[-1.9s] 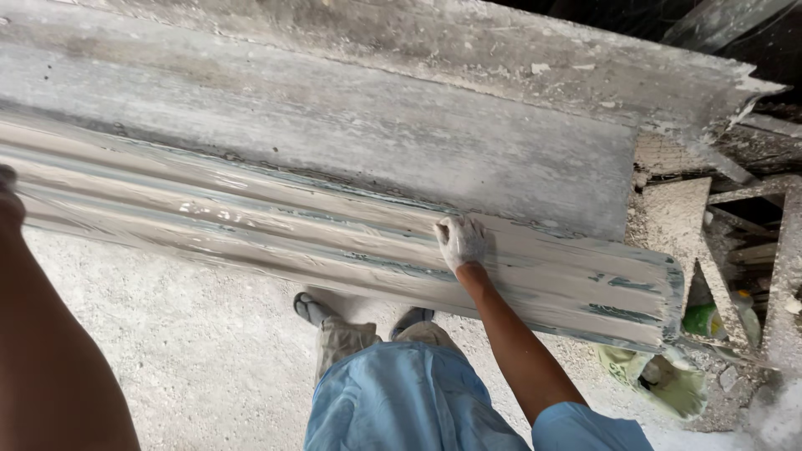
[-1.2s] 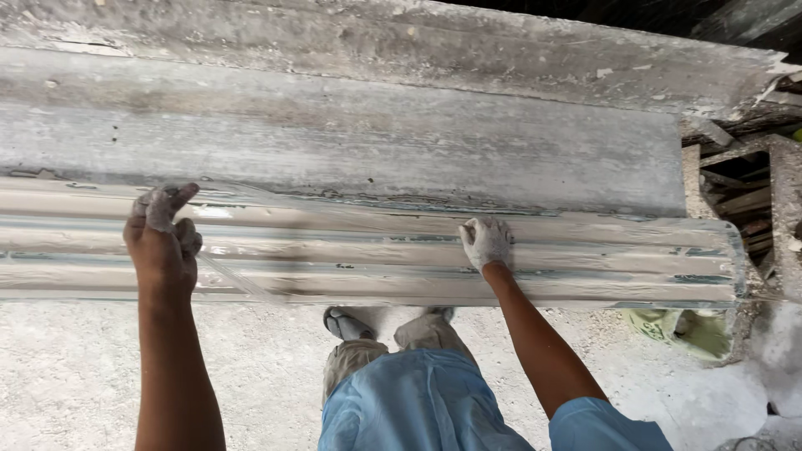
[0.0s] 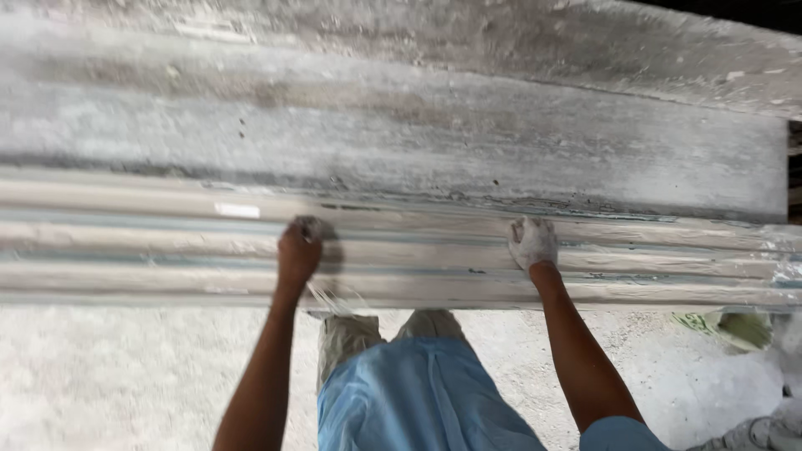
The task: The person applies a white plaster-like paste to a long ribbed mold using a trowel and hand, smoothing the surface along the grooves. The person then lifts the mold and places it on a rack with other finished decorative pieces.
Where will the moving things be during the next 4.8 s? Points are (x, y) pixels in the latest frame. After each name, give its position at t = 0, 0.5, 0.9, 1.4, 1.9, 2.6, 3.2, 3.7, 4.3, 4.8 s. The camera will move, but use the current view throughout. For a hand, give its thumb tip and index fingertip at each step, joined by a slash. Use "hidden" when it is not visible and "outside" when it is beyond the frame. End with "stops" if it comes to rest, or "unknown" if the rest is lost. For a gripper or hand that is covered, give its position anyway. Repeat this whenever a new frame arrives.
bunch of thin white fiber strands: (357, 232) (355, 227) (350, 223) (235, 207) (219, 198) (222, 217) (60, 198) (64, 200) (29, 192) outside
left hand: (317, 226)/(312, 222) (332, 231)/(329, 221) (321, 239)/(319, 219) (192, 199)/(190, 200) (186, 203)/(190, 206) (152, 227)/(156, 233) outside outside outside outside
right hand: (506, 230)/(515, 231) (411, 221)/(422, 217) (395, 210)/(407, 207) (396, 208)/(408, 207) (388, 209)/(403, 211) (297, 200)/(315, 200) (292, 200)/(308, 200) (226, 202)/(250, 203) (185, 202)/(202, 196) (167, 191)/(188, 191)

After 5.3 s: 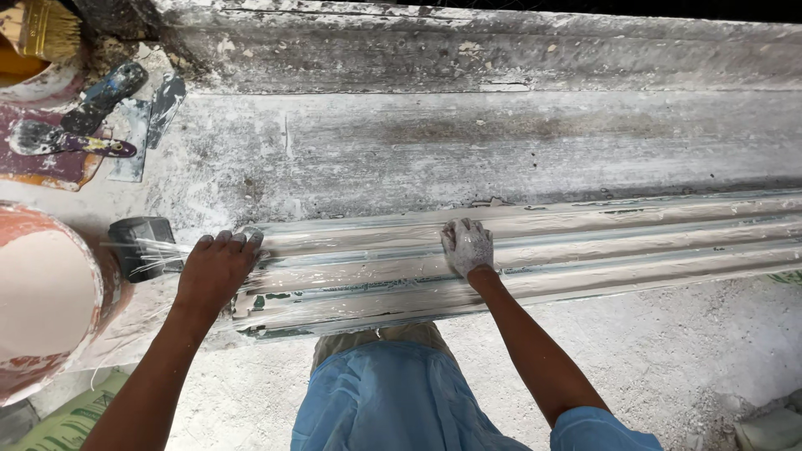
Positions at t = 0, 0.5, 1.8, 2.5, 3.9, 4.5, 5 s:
dark gray plastic scoop: (145, 247) (145, 247) (145, 247) (145, 247) (277, 254) (4, 290) (49, 288)
bunch of thin white fiber strands: (320, 242) (277, 255) (180, 293) (134, 320) (126, 385) stops
left hand: (257, 256)/(253, 238) (244, 254)/(233, 251) (216, 277)/(218, 256) (222, 398)/(207, 386) (243, 293)/(214, 275) outside (54, 308)/(21, 292)
right hand: (442, 235)/(450, 230) (387, 244)/(391, 239) (272, 275)/(269, 263) (215, 257)/(218, 245) (290, 237)/(289, 229) (296, 238)/(289, 229) (310, 239)/(309, 234)

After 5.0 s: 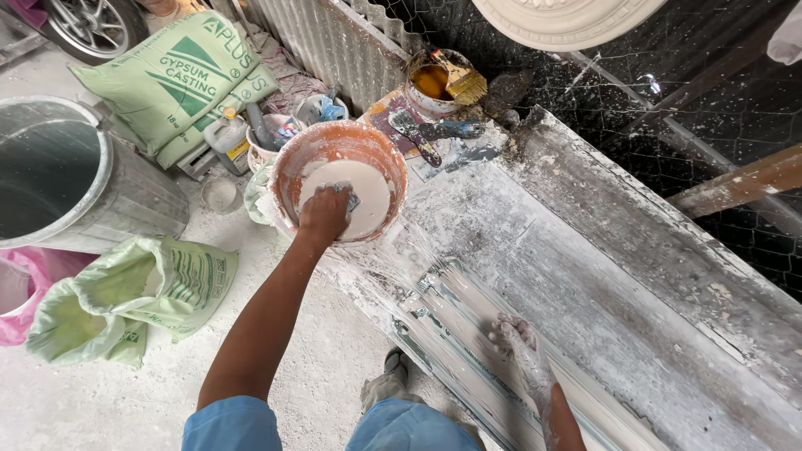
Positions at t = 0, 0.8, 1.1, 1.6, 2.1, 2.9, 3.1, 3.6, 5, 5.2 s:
dark gray plastic scoop: (341, 198) (351, 183) (372, 187) (446, 263) (442, 278) (461, 292) (479, 313) (539, 378) outside outside
left hand: (346, 214)/(345, 192) (330, 189)/(338, 181) (346, 191)/(362, 183) (423, 259)/(429, 249) (425, 267)/(431, 257) (445, 280)/(452, 264) (464, 300)/(472, 285) (525, 362)/(534, 347) outside outside
right hand: (506, 325)/(500, 320) (540, 357)/(532, 352) (546, 380)/(538, 371) outside outside outside outside outside outside outside

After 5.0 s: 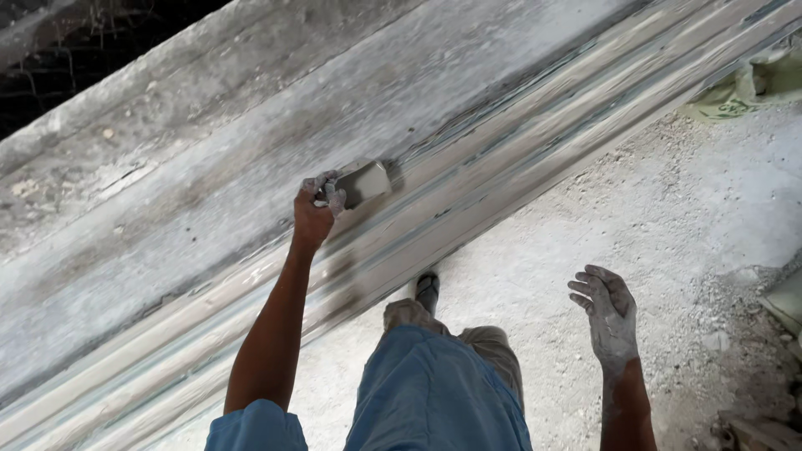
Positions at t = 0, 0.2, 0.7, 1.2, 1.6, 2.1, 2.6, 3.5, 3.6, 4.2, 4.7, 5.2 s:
dark gray plastic scoop: (361, 185) (417, 159) (518, 102) (617, 59) (672, 41) (740, 7) (734, 26) (547, 160) (494, 195) (278, 337) (127, 425) outside
left hand: (342, 194)/(334, 178) (397, 168)/(390, 150) (502, 111)/(495, 94) (606, 67)/(596, 57) (663, 51)/(651, 38) (736, 16)/(722, 6) (732, 43)/(714, 36) (555, 161)/(531, 166) (506, 197)/(482, 205) (300, 335)/(272, 348) (165, 420)/(122, 436) outside
right hand: (595, 287)/(589, 272) (643, 254)/(635, 243) (746, 179)/(731, 173) outside outside outside (793, 23)/(776, 28) (655, 69)/(642, 71) (610, 94)/(599, 96) (410, 195)/(404, 198) (283, 290)/(279, 289) (235, 304)/(232, 301)

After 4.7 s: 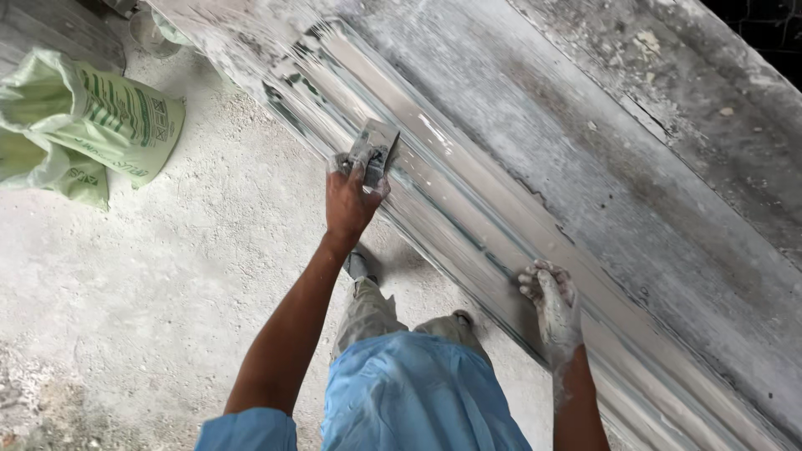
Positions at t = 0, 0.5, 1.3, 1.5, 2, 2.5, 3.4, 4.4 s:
dark gray plastic scoop: (375, 152) (302, 52) (314, 30) (311, 9) outside outside (288, 40) (271, 78)
left hand: (382, 186)/(365, 151) (311, 90)/(293, 59) (311, 68)/(308, 47) (300, 48)/(290, 27) outside outside (255, 22)/(272, 25) (249, 80)/(247, 61)
right hand: (542, 274)/(538, 266) (515, 225)/(512, 217) (453, 184)/(453, 178) (432, 174)/(434, 168) (422, 181)/(426, 176) (411, 180)/(415, 175) (405, 227)/(409, 220) (454, 318)/(458, 310)

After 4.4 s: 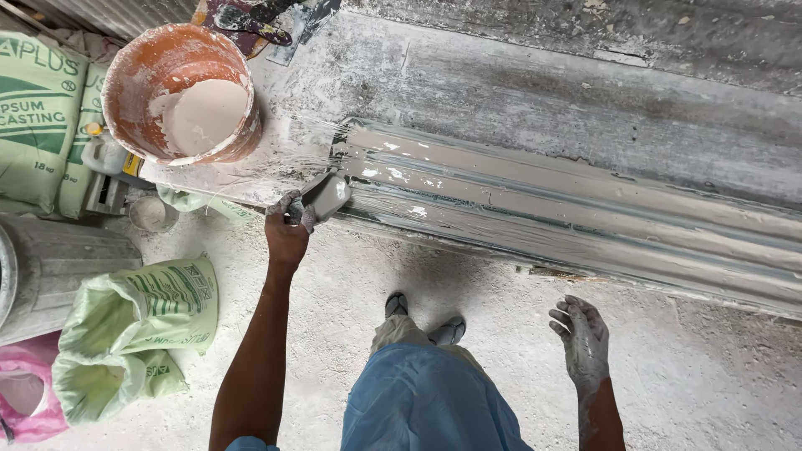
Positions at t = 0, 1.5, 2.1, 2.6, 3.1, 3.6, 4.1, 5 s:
dark gray plastic scoop: (325, 198) (527, 253) (764, 295) outside outside outside outside outside
left hand: (311, 209)/(300, 195) (516, 258)/(511, 231) (744, 293)/(753, 270) outside outside outside outside outside
right hand: (573, 307)/(569, 298) (649, 429)/(645, 417) outside outside outside outside outside outside

